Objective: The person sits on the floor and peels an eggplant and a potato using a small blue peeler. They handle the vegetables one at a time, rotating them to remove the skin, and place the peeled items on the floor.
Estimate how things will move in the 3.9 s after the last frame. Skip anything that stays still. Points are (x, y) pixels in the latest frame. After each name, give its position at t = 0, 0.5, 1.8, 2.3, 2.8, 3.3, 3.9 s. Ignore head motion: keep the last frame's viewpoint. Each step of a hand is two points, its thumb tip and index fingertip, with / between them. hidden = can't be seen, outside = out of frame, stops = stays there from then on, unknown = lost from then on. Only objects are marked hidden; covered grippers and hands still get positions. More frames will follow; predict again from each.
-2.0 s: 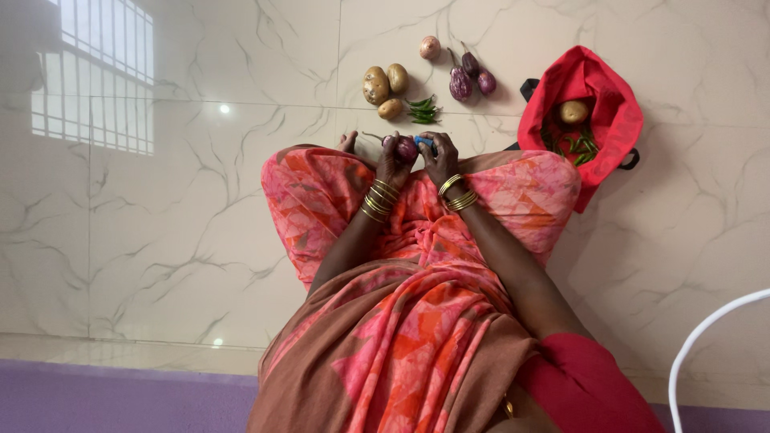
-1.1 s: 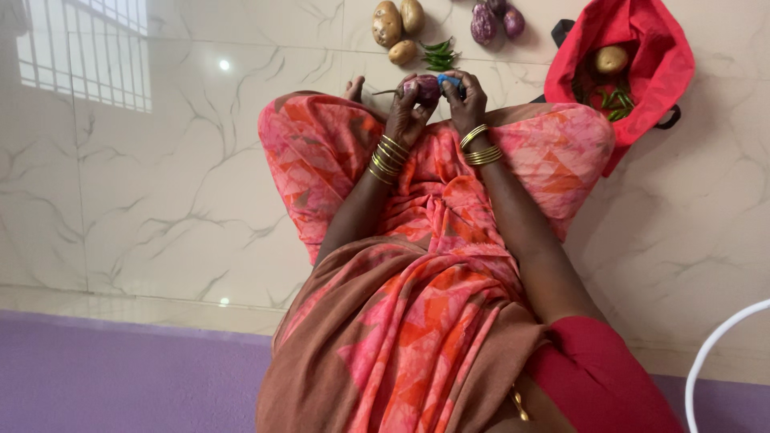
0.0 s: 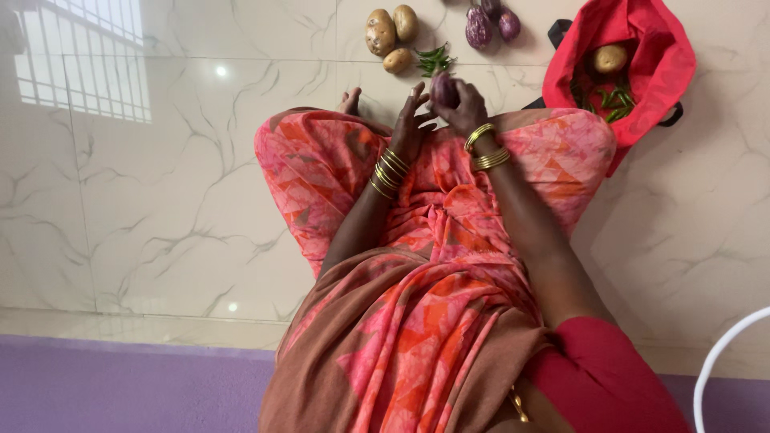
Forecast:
purple striped eggplant: (444, 91) (504, 44) stops
brown potato: (610, 59) (610, 59) (616, 56) (587, 57) (556, 57) (521, 58) (430, 117)
left hand: (412, 96)/(423, 85) (418, 99)/(425, 94) (425, 103)/(431, 100) (427, 104)/(433, 99) (432, 100)/(437, 97) (434, 100)/(445, 95) (419, 93)/(432, 95)
right hand: (429, 106)/(450, 84) (482, 58)/(527, 26) (603, 63)/(624, 47) (587, 62)/(624, 27) (588, 59)/(617, 35) (505, 72)/(532, 35) (459, 95)/(463, 84)

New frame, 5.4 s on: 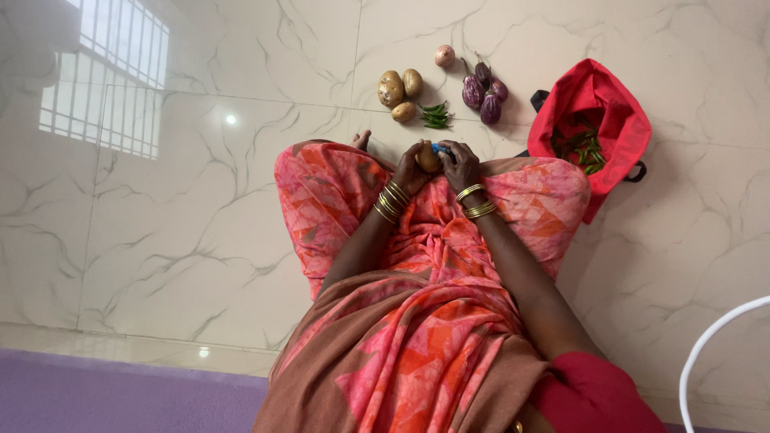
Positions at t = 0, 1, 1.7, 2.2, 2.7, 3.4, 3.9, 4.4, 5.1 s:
small blue peeler: (440, 149) (427, 162) (432, 157) (435, 148) (425, 151) (428, 154) (432, 155) (439, 150) (437, 148)
right hand: (443, 152)/(442, 142) (436, 169)/(429, 158) (436, 163)/(432, 153) (440, 154)/(435, 143) (434, 159)/(427, 148) (435, 161)/(429, 150) (435, 159)/(432, 149) (441, 154)/(441, 144) (440, 151)/(440, 141)

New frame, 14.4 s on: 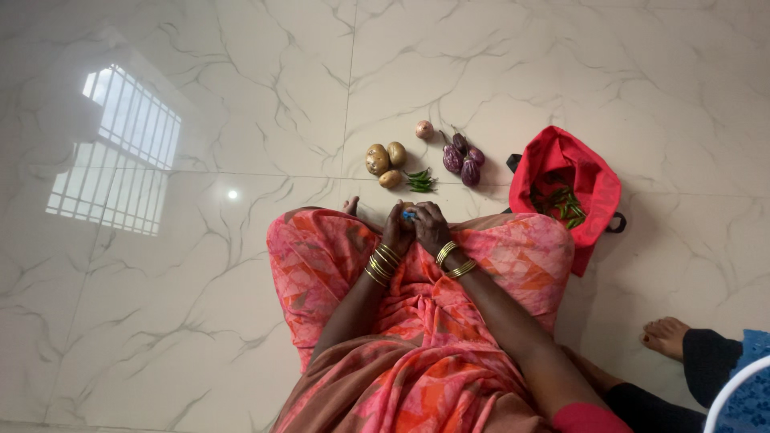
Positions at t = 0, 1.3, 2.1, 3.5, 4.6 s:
small blue peeler: (409, 215) (423, 206) (414, 214) stops
right hand: (417, 220)/(411, 209) (428, 210)/(424, 200) (420, 217)/(415, 209) (423, 214)/(417, 206) (419, 219)/(413, 210)

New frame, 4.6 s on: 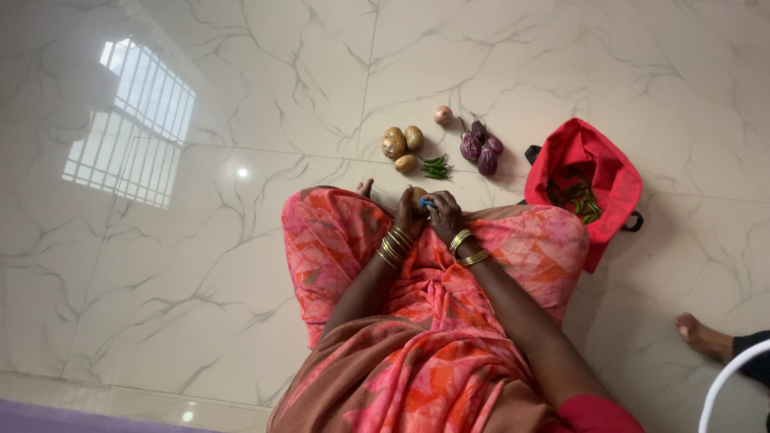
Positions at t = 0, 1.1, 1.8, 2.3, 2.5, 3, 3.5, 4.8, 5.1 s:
right hand: (432, 207)/(426, 197) (440, 194)/(436, 183) (438, 196)/(436, 187) (435, 203)/(429, 192) (440, 197)/(436, 188) (436, 198)/(431, 188) (431, 204)/(425, 196) (437, 200)/(435, 191) (429, 205)/(426, 198)

